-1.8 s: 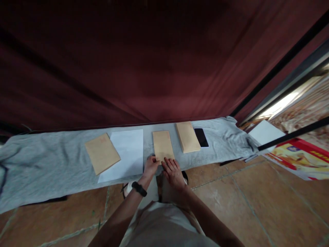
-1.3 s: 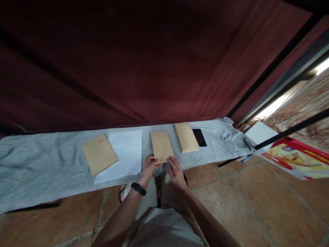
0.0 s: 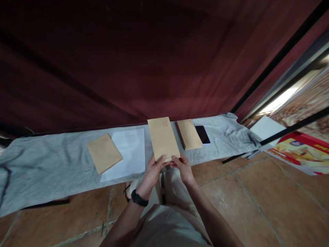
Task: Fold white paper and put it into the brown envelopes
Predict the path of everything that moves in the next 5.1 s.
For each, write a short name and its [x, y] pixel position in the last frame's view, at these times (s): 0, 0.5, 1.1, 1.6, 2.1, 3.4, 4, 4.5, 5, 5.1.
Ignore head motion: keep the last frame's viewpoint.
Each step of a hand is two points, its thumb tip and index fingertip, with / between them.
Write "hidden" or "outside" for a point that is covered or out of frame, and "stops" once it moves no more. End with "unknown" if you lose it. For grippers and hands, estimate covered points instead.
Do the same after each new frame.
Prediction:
brown envelope: [163, 139] [163, 137] [165, 140] [168, 138] [169, 138] [188, 132] stops
left hand: [167, 156]/[164, 151] [167, 159]/[163, 156] [166, 160]/[163, 156] [170, 158]/[166, 156] [174, 155]/[171, 152] [186, 141]/[182, 136] [185, 139]/[182, 136] unknown
right hand: [173, 157]/[173, 157] [176, 157]/[174, 160] [175, 159]/[174, 161] [172, 165]/[170, 153] [182, 153]/[178, 155] [202, 143]/[198, 142] [204, 142]/[201, 140] [193, 126]/[192, 129] [196, 129]/[194, 128] [196, 133]/[195, 129]

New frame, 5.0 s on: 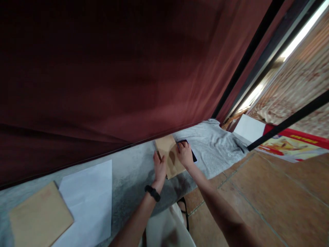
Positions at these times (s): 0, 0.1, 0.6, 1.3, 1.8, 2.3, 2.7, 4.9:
left hand: [165, 156]/[159, 150] [166, 165]/[159, 155] [177, 184]/[176, 171] [175, 184]/[176, 172] [175, 185]/[176, 173] [174, 186]/[171, 173] [173, 186]/[171, 173] unknown
right hand: [178, 148]/[176, 146] [179, 154]/[177, 148] [182, 176]/[180, 167] [184, 177]/[181, 168] [182, 182]/[179, 172] [183, 180]/[181, 170] [183, 179]/[181, 170] [109, 209]/[111, 209]

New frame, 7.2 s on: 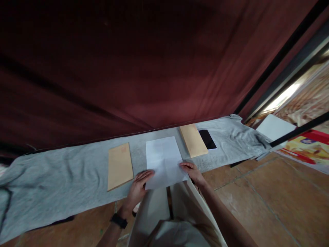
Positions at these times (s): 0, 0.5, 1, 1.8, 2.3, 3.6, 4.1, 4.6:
white paper sheet: [164, 161] [161, 160] [160, 154] stops
left hand: [148, 183]/[155, 176] [148, 176]/[149, 175] [147, 162]/[145, 157] [147, 162]/[144, 156] [165, 158]/[164, 150] [161, 160]/[158, 152] [152, 165]/[147, 157] [157, 158]/[155, 150]
right hand: [181, 165]/[180, 167] [180, 171]/[178, 168] [178, 159]/[178, 162] [170, 158]/[168, 152] [167, 160]/[166, 151] [168, 153]/[169, 145] [167, 153]/[169, 145] [163, 154]/[164, 147]

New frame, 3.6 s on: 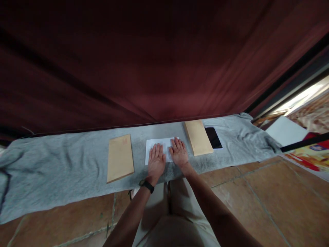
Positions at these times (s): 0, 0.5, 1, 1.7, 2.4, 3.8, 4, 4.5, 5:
left hand: [163, 155]/[160, 146] [153, 160]/[149, 151] [159, 153]/[157, 144] [153, 158]/[149, 149] [156, 159]/[151, 151] [167, 171]/[163, 159] [170, 173]/[167, 160] [173, 176]/[173, 163] [166, 167]/[166, 157]
right hand: [170, 148]/[172, 140] [170, 148]/[172, 140] [165, 149]/[166, 142] [170, 143]/[169, 142] [175, 153]/[174, 155] [162, 157]/[157, 152] [158, 152]/[154, 147] [161, 138]/[158, 132] [170, 156]/[169, 148]

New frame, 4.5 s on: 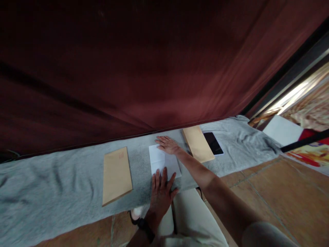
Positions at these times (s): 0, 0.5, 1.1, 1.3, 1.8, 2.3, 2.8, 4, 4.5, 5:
left hand: [175, 189]/[175, 174] [167, 180]/[167, 169] [174, 154]/[173, 145] [170, 153]/[168, 144] [160, 160]/[155, 151] [171, 161]/[171, 152] [171, 152]/[171, 144] [166, 185]/[162, 170] [158, 172]/[154, 162] [156, 170]/[155, 166]
right hand: [160, 148]/[156, 142] [170, 168]/[169, 159] [170, 169]/[169, 159] [170, 169]/[169, 159] [172, 170]/[170, 160] [171, 183]/[168, 171] [171, 182]/[169, 170] [174, 187]/[172, 175] stops

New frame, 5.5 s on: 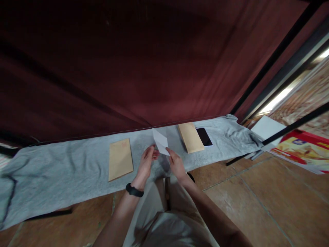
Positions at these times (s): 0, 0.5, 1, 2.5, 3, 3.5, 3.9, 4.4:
white paper sheet: [161, 142] [161, 152] [160, 149] [161, 151] [164, 132] [161, 153] stops
left hand: [153, 149]/[154, 148] [153, 152]/[149, 148] [165, 154]/[165, 147] [150, 151]/[148, 144] [142, 150]/[149, 148] [152, 160]/[149, 154] [168, 156]/[168, 149] [149, 164]/[154, 156]
right hand: [169, 156]/[166, 148] [170, 159]/[169, 160] unknown

